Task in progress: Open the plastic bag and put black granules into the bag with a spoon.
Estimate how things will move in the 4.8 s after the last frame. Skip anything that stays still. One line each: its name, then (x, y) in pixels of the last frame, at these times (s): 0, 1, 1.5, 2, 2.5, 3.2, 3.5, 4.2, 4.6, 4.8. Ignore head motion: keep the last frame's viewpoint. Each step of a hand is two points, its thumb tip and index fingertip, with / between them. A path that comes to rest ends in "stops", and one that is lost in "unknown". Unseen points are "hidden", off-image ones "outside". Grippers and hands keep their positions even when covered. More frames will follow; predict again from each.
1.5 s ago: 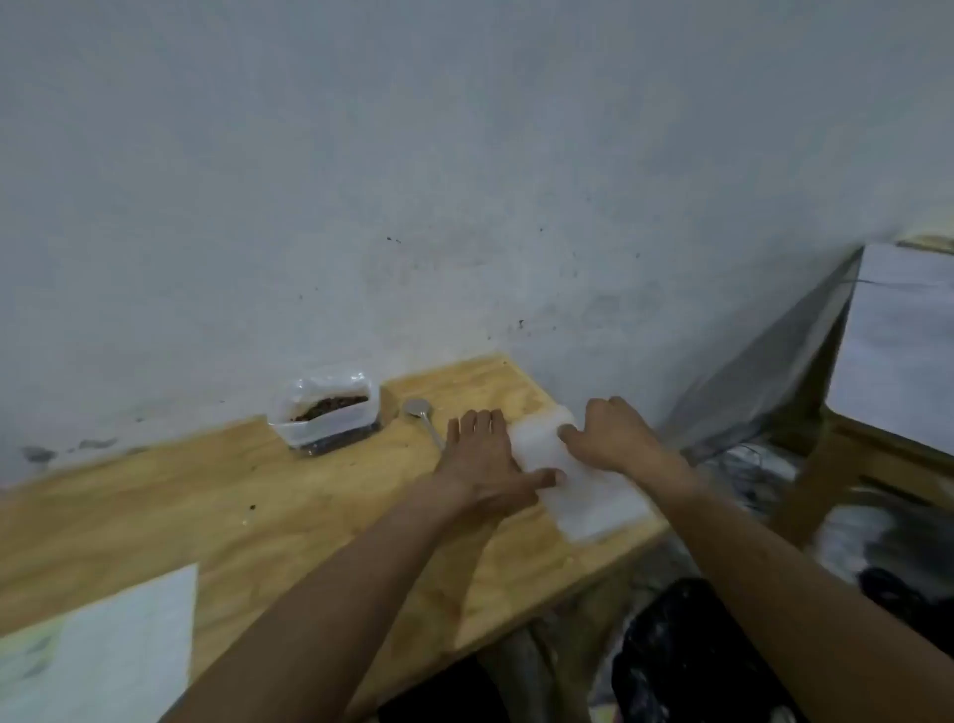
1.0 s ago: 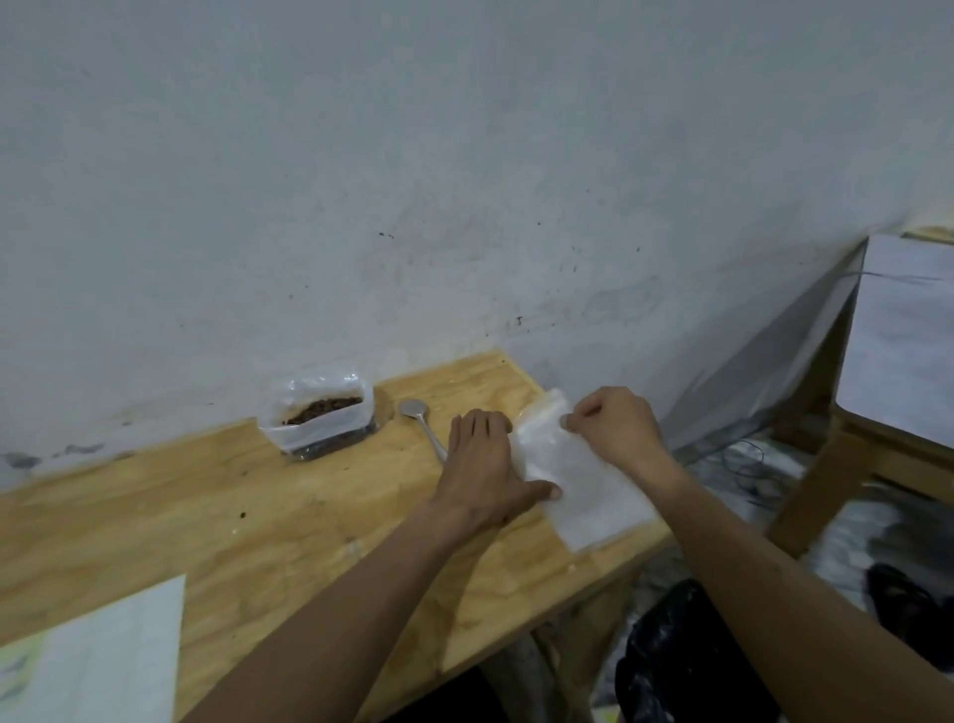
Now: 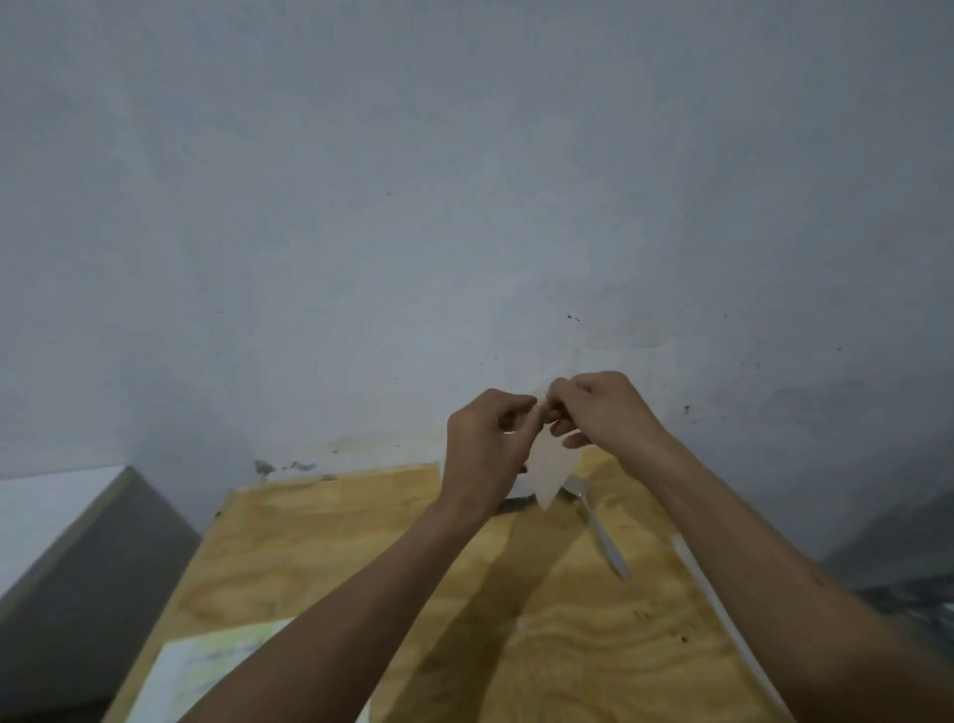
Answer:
translucent plastic zip bag: (549, 452) (526, 457) (498, 448) (497, 448) (506, 462) (484, 468) (462, 461) (423, 457) (422, 450) (431, 441)
metal spoon: (596, 525) (596, 525) (596, 525) (596, 525) (596, 525) (594, 524) (574, 483) (534, 438) (527, 443) (531, 449)
left hand: (538, 405)/(536, 403) (470, 406)/(487, 421) (523, 497)/(497, 376) (506, 478)/(486, 393) (533, 495)/(504, 416) (512, 481)/(470, 412) (491, 478)/(450, 413) (454, 472)/(410, 410) (453, 463)/(412, 403) (459, 456)/(418, 398)
right hand: (556, 390)/(546, 413) (517, 417)/(523, 430) (518, 427)/(533, 439) (518, 428)/(520, 422) (524, 447)/(510, 450) (591, 517)/(600, 513) (583, 468)/(610, 489) (558, 406)/(553, 426) (546, 417)/(551, 449) (554, 436)/(547, 455)

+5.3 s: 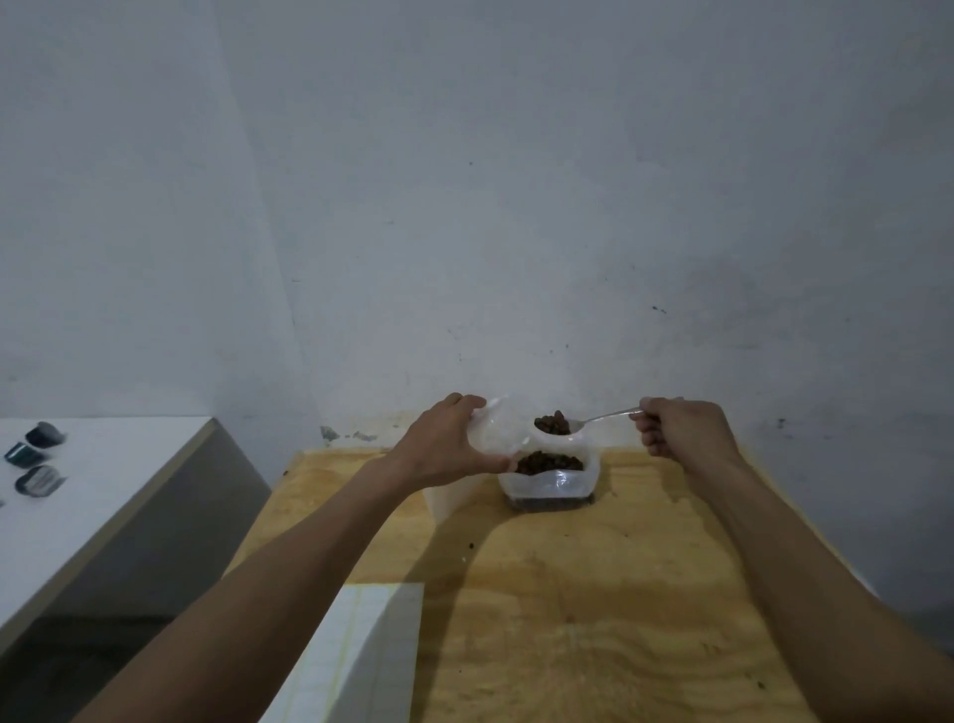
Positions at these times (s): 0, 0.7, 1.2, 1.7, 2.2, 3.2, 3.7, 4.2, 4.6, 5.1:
translucent plastic zip bag: (484, 440) (465, 462) (455, 480) (450, 482) (456, 485) (435, 500) (425, 506) (452, 468) (484, 440) (493, 466)
metal spoon: (596, 419) (594, 420) (583, 459) (564, 422) (564, 407) (559, 442) (542, 426) (586, 464) (616, 468) (616, 468)
left hand: (515, 462)/(484, 397) (497, 477)/(461, 417) (495, 482)/(461, 423) (490, 485)/(459, 425) (494, 487)/(467, 427) (475, 496)/(445, 438) (470, 497)/(441, 457) (492, 438)/(454, 410) (517, 388)/(468, 386) (478, 394)/(481, 406)
right hand: (642, 404)/(632, 420) (622, 391)/(622, 422) (611, 452)/(599, 467) (603, 409)/(594, 429) (601, 382)/(587, 406) (598, 429)/(588, 447) (580, 410)/(568, 432) (595, 447)/(594, 489) (485, 498)/(499, 466) (523, 430)/(539, 397)

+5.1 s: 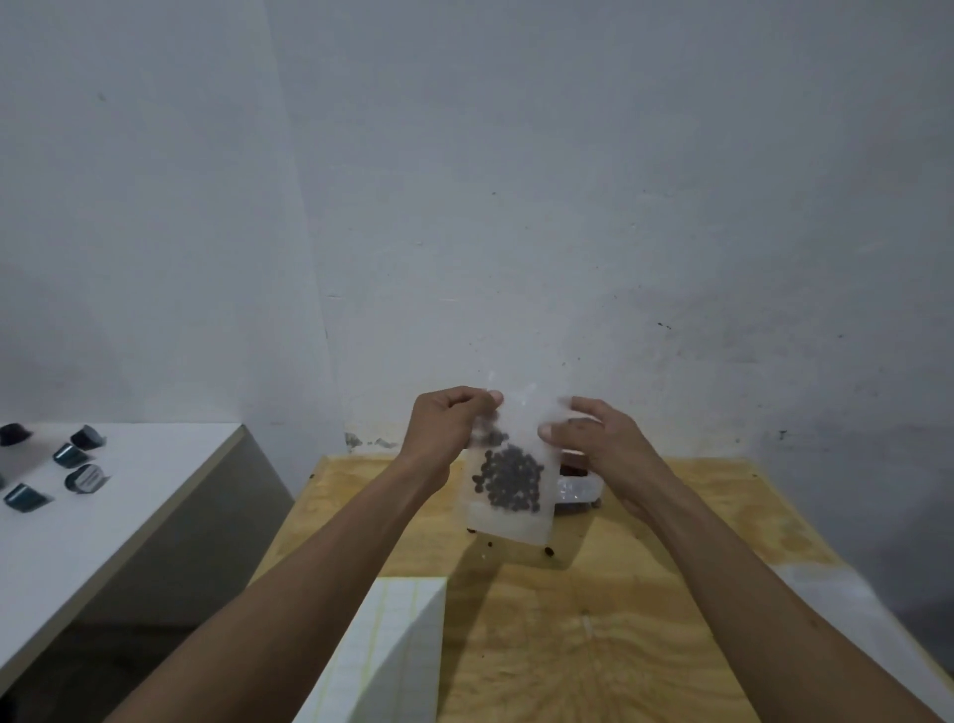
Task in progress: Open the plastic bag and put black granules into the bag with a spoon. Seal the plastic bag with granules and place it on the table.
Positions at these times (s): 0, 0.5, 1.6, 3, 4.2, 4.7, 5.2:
translucent plastic zip bag: (513, 465) (530, 497) (500, 479) (501, 630) stops
translucent plastic zip bag: (865, 626) (865, 626) (865, 626) (865, 626) (847, 620) (701, 442) (574, 429)
left hand: (499, 398)/(501, 409) (521, 412)/(524, 426) (479, 411)/(484, 430) (547, 587)/(510, 562) (813, 599)/(783, 594) (670, 418)/(677, 418) (595, 400)/(582, 396)
right hand: (541, 431)/(554, 403) (539, 424)/(539, 427) (544, 419)/(558, 449) (636, 565)/(664, 532) (887, 614)/(930, 654) (757, 383)/(734, 439) (574, 363)/(591, 406)

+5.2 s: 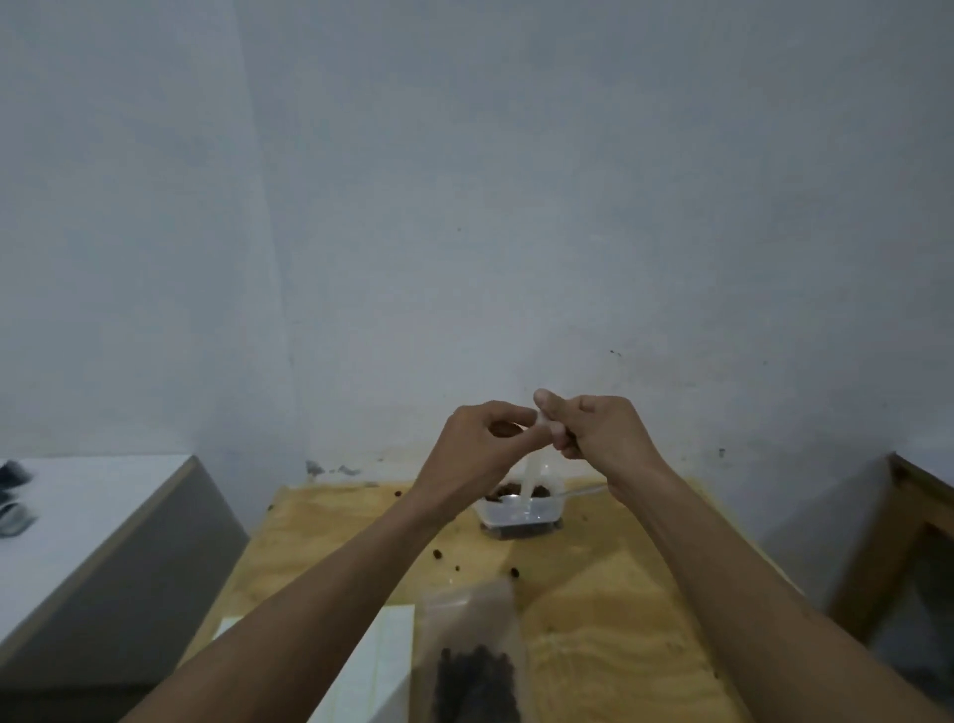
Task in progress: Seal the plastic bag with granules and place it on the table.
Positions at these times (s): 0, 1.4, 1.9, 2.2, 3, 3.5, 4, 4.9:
translucent plastic zip bag: (537, 452) (518, 448) (506, 462) (495, 463) (457, 512) (443, 505) (436, 518) (439, 506)
metal spoon: (584, 489) (584, 489) (584, 489) (584, 489) (567, 463) (568, 469) (532, 433) (570, 482)
left hand: (556, 423)/(543, 420) (513, 467)/(506, 393) (527, 489)/(505, 410) (520, 473)/(501, 410) (515, 477)/(489, 461) (495, 477)/(468, 445) (490, 496)/(464, 450) (501, 479)/(474, 444)
right hand: (536, 389)/(552, 429) (559, 438)/(543, 436) (505, 449)/(513, 448) (539, 432)/(533, 434) (588, 435)/(597, 466) (602, 460)/(589, 478) (564, 409)/(553, 436) (596, 473)/(583, 493)

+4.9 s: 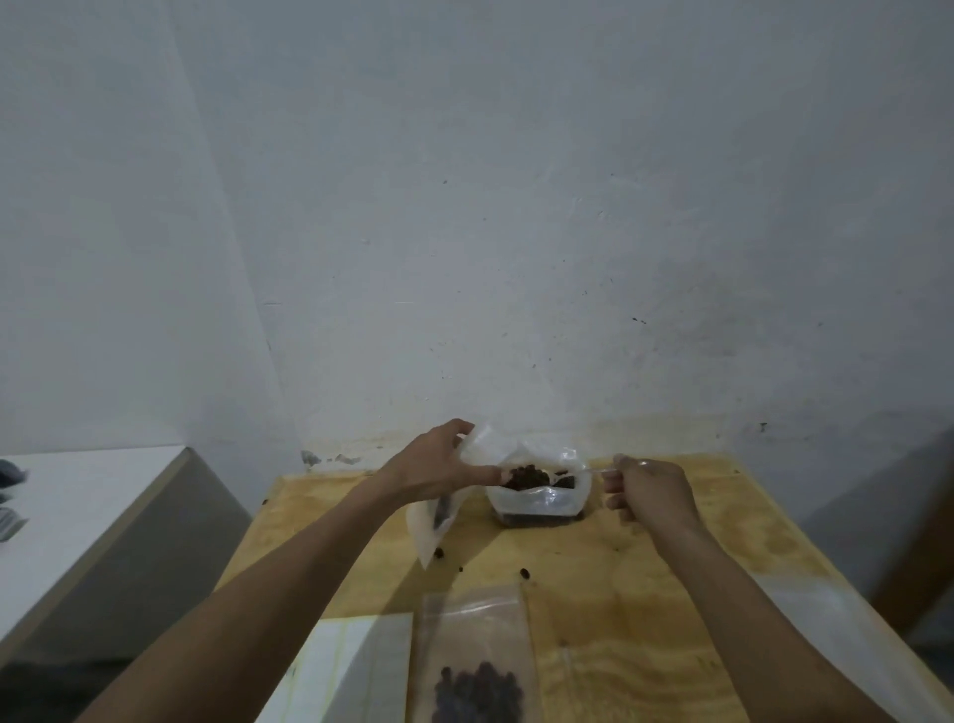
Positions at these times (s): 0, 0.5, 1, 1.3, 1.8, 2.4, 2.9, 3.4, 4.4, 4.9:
translucent plastic zip bag: (447, 495) (435, 508) (455, 509) (482, 505) (436, 508) (458, 506) (463, 480) (507, 461) (500, 551) (498, 548)
metal spoon: (589, 471) (552, 428) (590, 442) (587, 473) (578, 442) (553, 406) hidden hidden hidden hidden
left hand: (509, 473)/(480, 431) (489, 494)/(462, 434) (516, 486)/(480, 447) (543, 477)/(509, 447) (493, 490)/(462, 440) (514, 474)/(481, 427) (503, 428)/(459, 413) (486, 379)/(477, 396) (491, 446)/(496, 455) (465, 466)/(461, 479)
right hand: (619, 461)/(604, 483) (592, 404)/(580, 429) (616, 410)/(617, 445) (613, 462)/(597, 491) (621, 430)/(606, 451) (593, 377)/(582, 408) (589, 443)/(601, 506) (505, 501)/(512, 497) (511, 459)/(518, 464) (525, 471)/(538, 502)

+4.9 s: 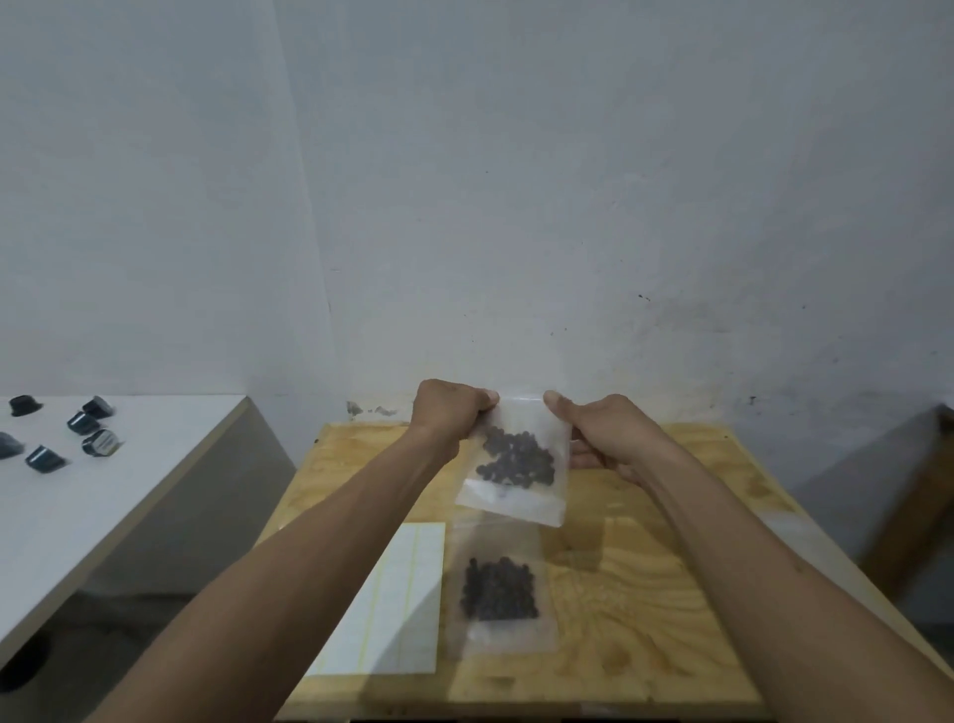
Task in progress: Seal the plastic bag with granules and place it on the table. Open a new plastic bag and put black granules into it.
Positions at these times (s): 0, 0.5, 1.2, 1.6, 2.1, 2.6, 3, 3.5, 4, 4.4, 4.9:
translucent plastic zip bag: (517, 456) (497, 568) (495, 558) stops
translucent plastic zip bag: (827, 564) (827, 564) (827, 564) (771, 569) (747, 533) (580, 395) (565, 420) (604, 430) (566, 390) (558, 405) (556, 408)
left hand: (492, 399)/(487, 410) (466, 544)/(449, 528) (570, 483)/(560, 484) (738, 549)/(717, 540) (714, 488)/(715, 488) (584, 369)/(583, 369) (585, 356)/(570, 364) (557, 365)/(557, 384) (584, 357)/(569, 336) (559, 418)/(558, 346) (573, 424)/(553, 357)
right hand: (542, 399)/(550, 429) (518, 534)/(541, 516) (610, 493)/(630, 479) (782, 560)/(817, 576) (788, 489)/(802, 497) (624, 341)/(615, 381) (574, 338)/(580, 367) (581, 356)/(578, 381) (581, 361)/(590, 368) (597, 392)/(607, 390) (558, 392)/(552, 395)

